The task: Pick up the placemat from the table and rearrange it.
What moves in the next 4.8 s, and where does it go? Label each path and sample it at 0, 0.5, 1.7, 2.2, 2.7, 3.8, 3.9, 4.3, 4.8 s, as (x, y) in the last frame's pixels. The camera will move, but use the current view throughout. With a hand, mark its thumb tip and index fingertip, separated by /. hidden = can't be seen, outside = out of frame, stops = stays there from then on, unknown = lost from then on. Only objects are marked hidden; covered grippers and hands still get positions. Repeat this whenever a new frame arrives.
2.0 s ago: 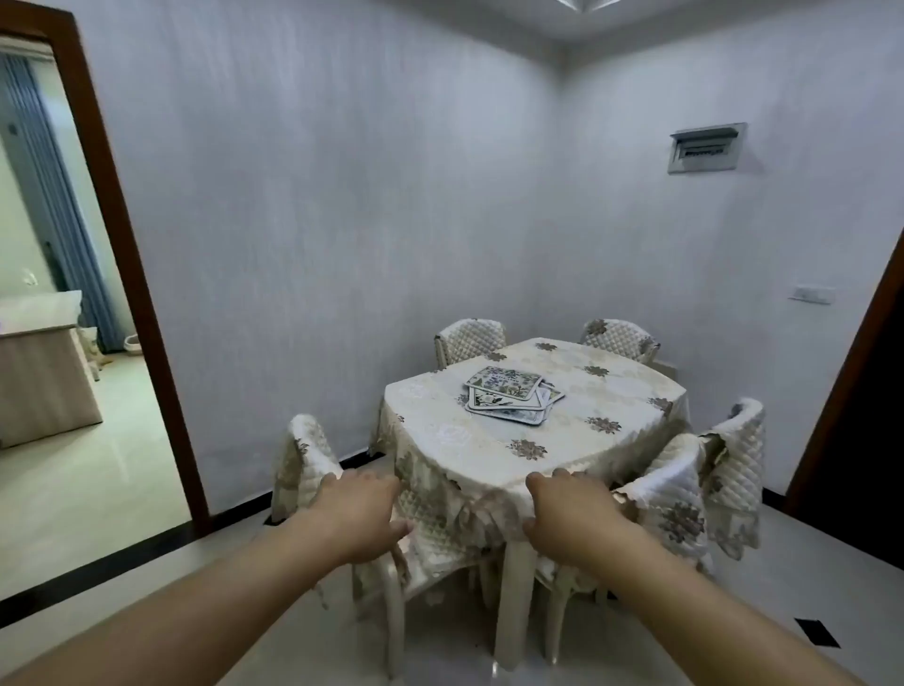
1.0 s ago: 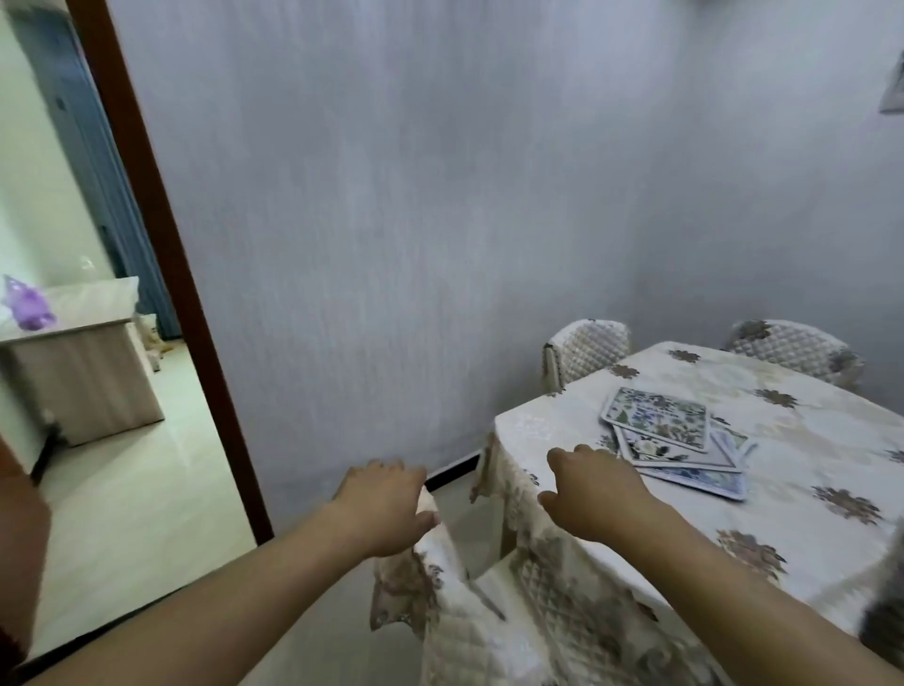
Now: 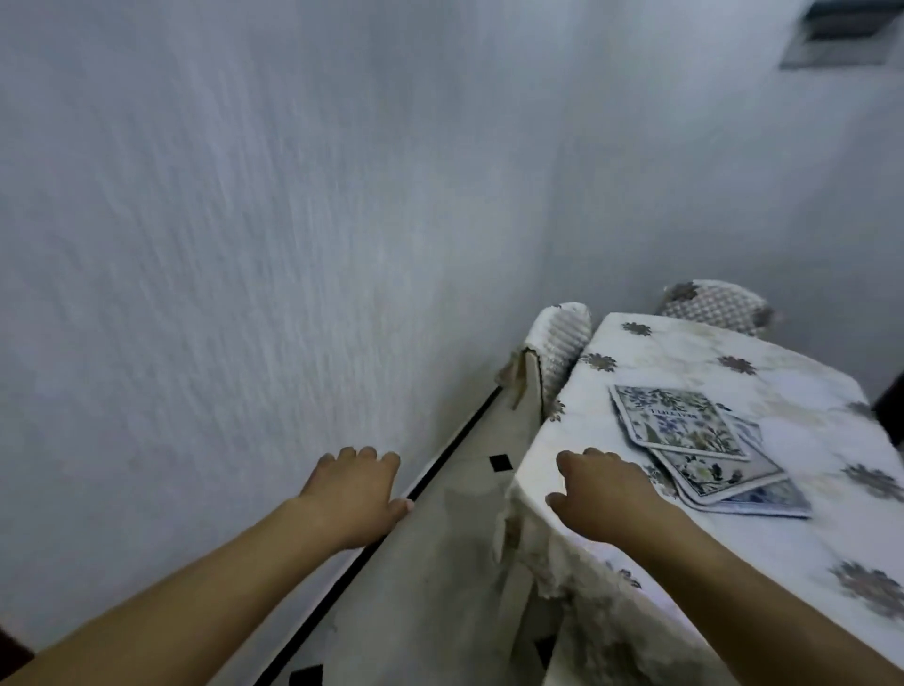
white wildflower placemat with BEAUTIFUL print: (678, 420) (678, 420) (678, 420) (678, 420) (665, 421) (677, 344) (687, 332) (706, 305) (725, 297)
left hand: (416, 500)/(392, 466) (468, 375)/(458, 362) (608, 321)/(613, 316) (635, 332)/(646, 333) (695, 383)/(705, 385) (711, 310)/(707, 306) (718, 296)/(714, 293) (723, 271)/(721, 270) (756, 269)/(754, 267)
right hand: (547, 488)/(562, 470) (539, 390)/(556, 387) (641, 359)/(653, 366) (619, 363)/(622, 372) (628, 396)/(622, 401) (645, 330)/(642, 324) (655, 320)/(651, 314) (686, 298)/(682, 293) (695, 284)/(690, 274)

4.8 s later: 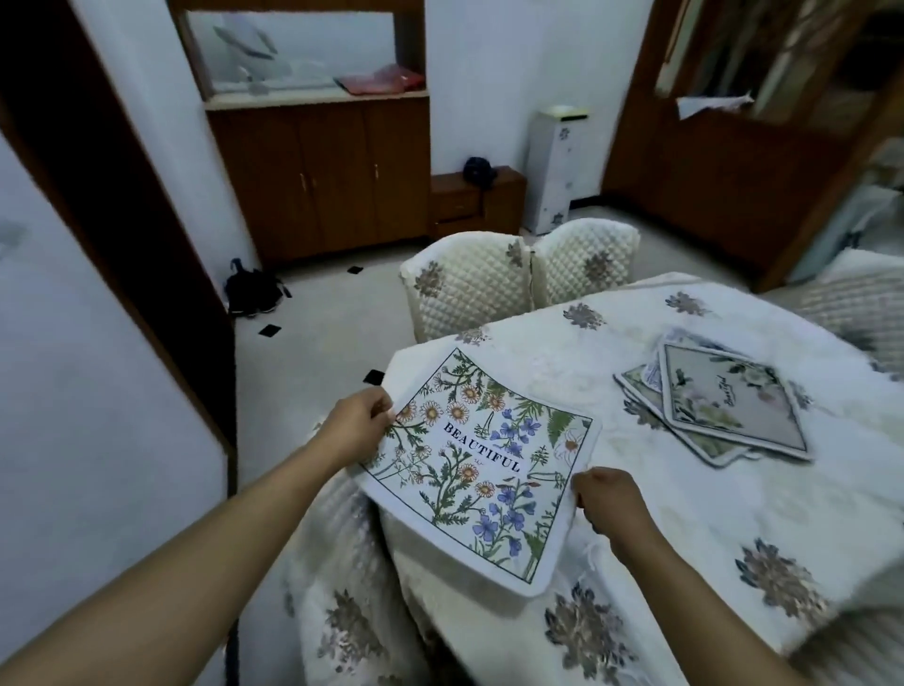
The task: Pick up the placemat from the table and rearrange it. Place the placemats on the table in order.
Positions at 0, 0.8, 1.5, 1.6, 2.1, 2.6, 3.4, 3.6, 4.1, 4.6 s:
white wildflower placemat with BEAUTIFUL print: (476, 461) (493, 468) (473, 481) stops
left hand: (391, 414)/(387, 418) (444, 403)/(439, 404) (435, 424)/(444, 412) (452, 409)/(463, 398) (557, 435)/(564, 407) (673, 500)/(673, 460) (805, 478)/(775, 443) (836, 482)/(801, 451) (847, 473)/(812, 453) (880, 463)/(843, 453)
right hand: (581, 488)/(593, 498) (551, 519)/(542, 527) (503, 511)/(518, 522) (515, 500)/(534, 509) (652, 592)/(680, 588) outside outside outside outside outside

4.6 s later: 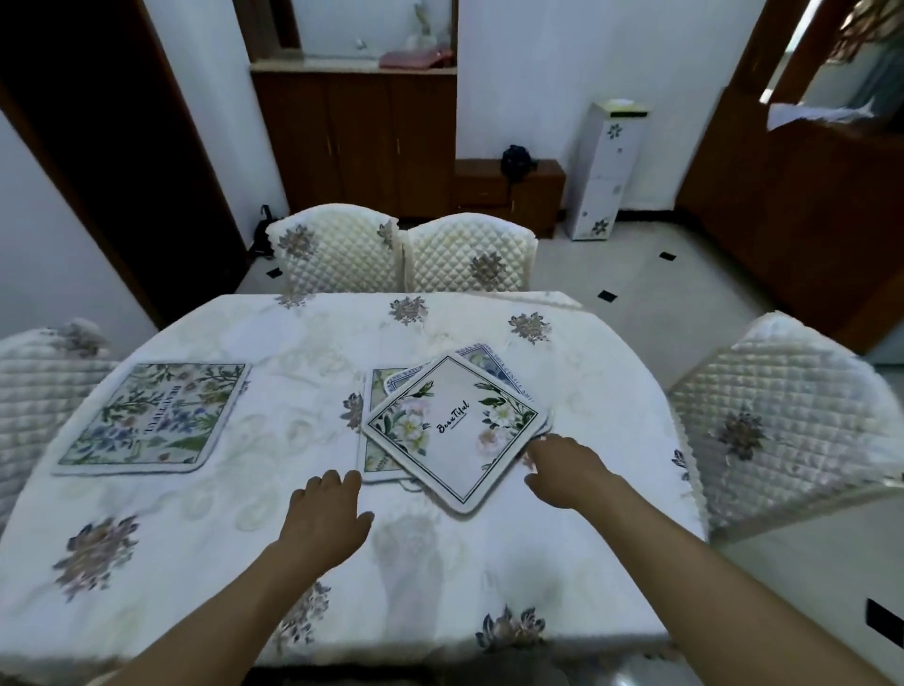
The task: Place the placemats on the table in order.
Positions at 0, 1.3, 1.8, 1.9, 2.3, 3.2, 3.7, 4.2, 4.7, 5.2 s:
pale rose placemat with cursive Beautiful print: (455, 427) (491, 413) (603, 414) (630, 419) (677, 426) (603, 407) stops
left hand: (372, 506)/(353, 484) (472, 462)/(478, 468) (638, 472)/(655, 486) (673, 478)/(691, 492) (723, 487)/(744, 498) (651, 450)/(658, 454) (647, 455)/(650, 461) (651, 453)/(656, 464) (721, 422)/(707, 431) (800, 346)/(783, 354)
right hand: (528, 473)/(535, 460) (564, 379)/(579, 378) (653, 361)/(673, 357) (670, 359)/(692, 355) (711, 368)/(735, 364) (625, 355)/(642, 349) (621, 362)/(635, 357) (625, 362)/(621, 356) (687, 339)/(674, 341) (774, 270)/(758, 262)

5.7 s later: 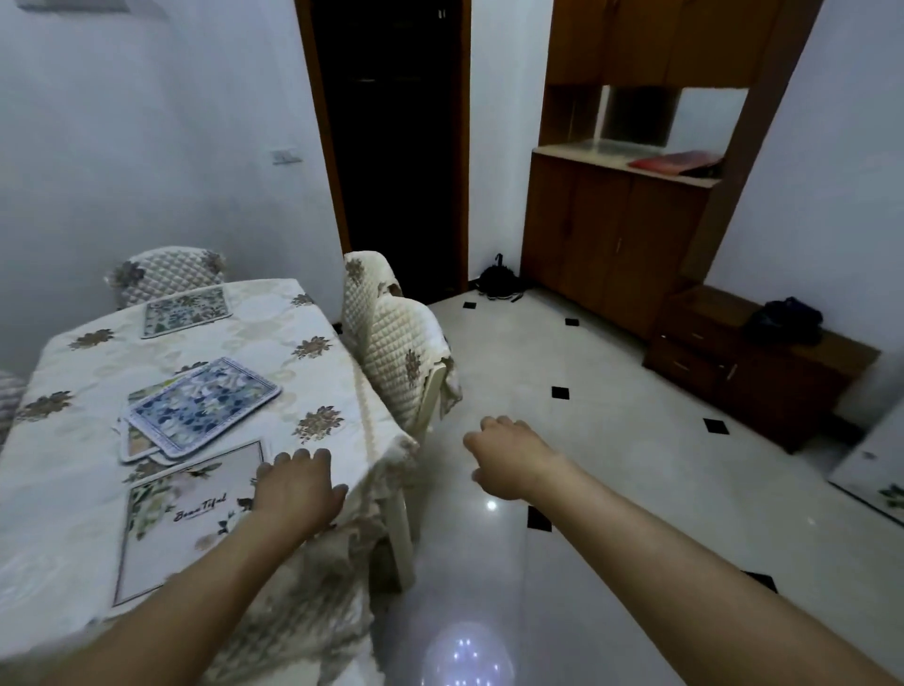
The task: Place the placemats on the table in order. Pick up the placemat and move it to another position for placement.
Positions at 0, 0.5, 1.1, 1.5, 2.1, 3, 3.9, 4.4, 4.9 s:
blue floral placemat with lettered border: (202, 405) (202, 405) (202, 405) (202, 405) (202, 405) (202, 405) (294, 376) (297, 357) (282, 320)
left hand: (344, 484)/(320, 468) (413, 413)/(389, 403) (412, 340)/(392, 336) (372, 341)/(353, 346) (321, 338)/(301, 343) (285, 365)/(284, 382) (340, 362)/(346, 360) (338, 341)/(342, 335) (312, 314)/(314, 306)
right hand: (481, 462)/(476, 443) (515, 393)/(515, 384) (483, 310)/(477, 302) (415, 286)/(405, 281) (344, 294)/(332, 292) (304, 315)/(295, 315) (277, 334)/(283, 333) (291, 328)/(290, 326) (279, 296)/(287, 293)

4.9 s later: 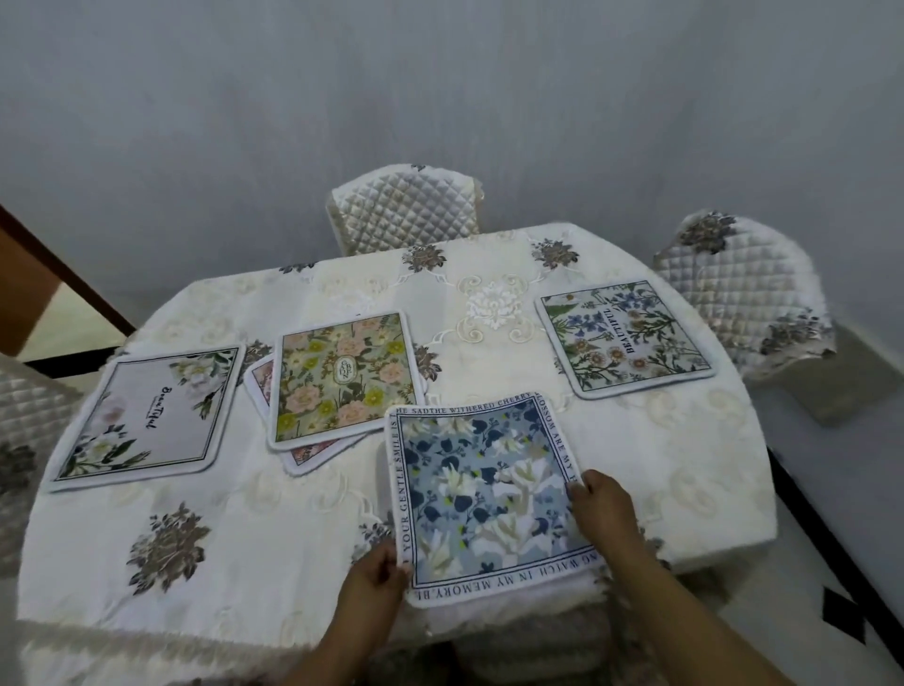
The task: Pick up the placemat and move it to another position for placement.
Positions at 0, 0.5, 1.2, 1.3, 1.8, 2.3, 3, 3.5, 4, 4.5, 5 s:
blue floral placemat with lettered border: (487, 492) (514, 500) (502, 485) stops
green placemat with peach and yellow flowers: (345, 372) (345, 372) (345, 372) (345, 372) (345, 372) (345, 372) (345, 372) (351, 375) (269, 403) outside outside
left hand: (408, 567)/(410, 574) (439, 570)/(427, 572) (417, 575)/(421, 552) (384, 586)/(383, 554) outside outside (246, 472)/(235, 454) (282, 424)/(271, 414) (144, 467)/(159, 448) outside outside
right hand: (574, 487)/(584, 507) (592, 502)/(615, 509) (570, 540)/(558, 512) (553, 538)/(540, 515) (273, 602)/(282, 580) (284, 621)/(297, 597) (414, 412)/(413, 404) (404, 395)/(411, 382) (317, 421)/(316, 423) outside outside

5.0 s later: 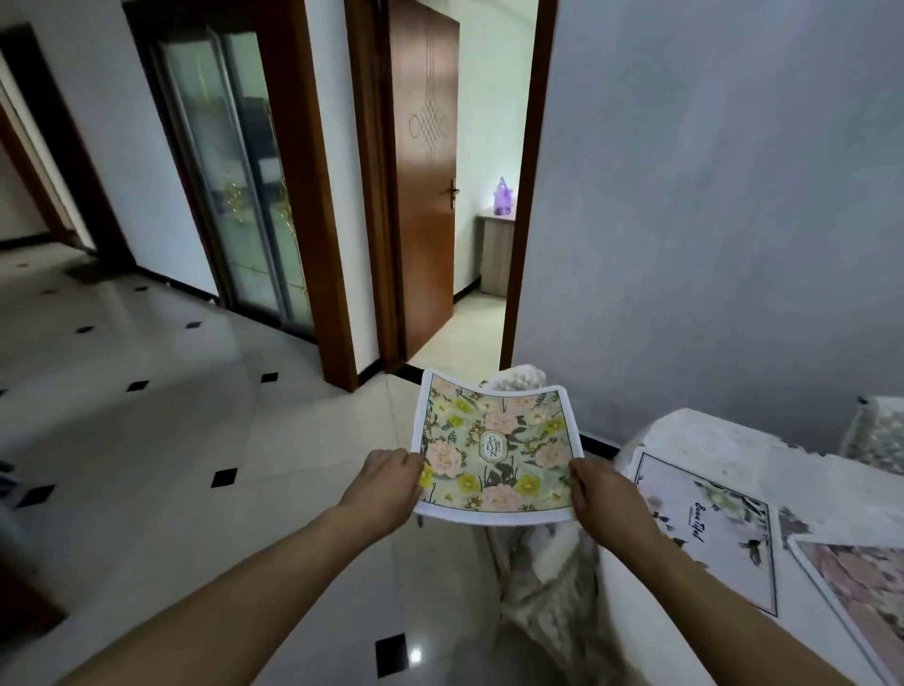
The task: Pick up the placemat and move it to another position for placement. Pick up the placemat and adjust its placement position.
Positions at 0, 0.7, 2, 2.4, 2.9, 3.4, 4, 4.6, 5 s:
green placemat with peach and yellow flowers: (493, 448) (395, 336) (579, 267) (684, 284) (818, 315) outside outside outside outside
left hand: (418, 479)/(416, 468) (348, 343)/(348, 342) (550, 260)/(554, 262) (653, 274)/(657, 275) (784, 299)/(790, 297) outside outside outside outside
right hand: (574, 478)/(577, 485) (443, 342)/(447, 350) (589, 282)/(592, 288) (681, 303)/(680, 309) (796, 332)/(799, 335) (890, 389)/(899, 391) outside outside outside

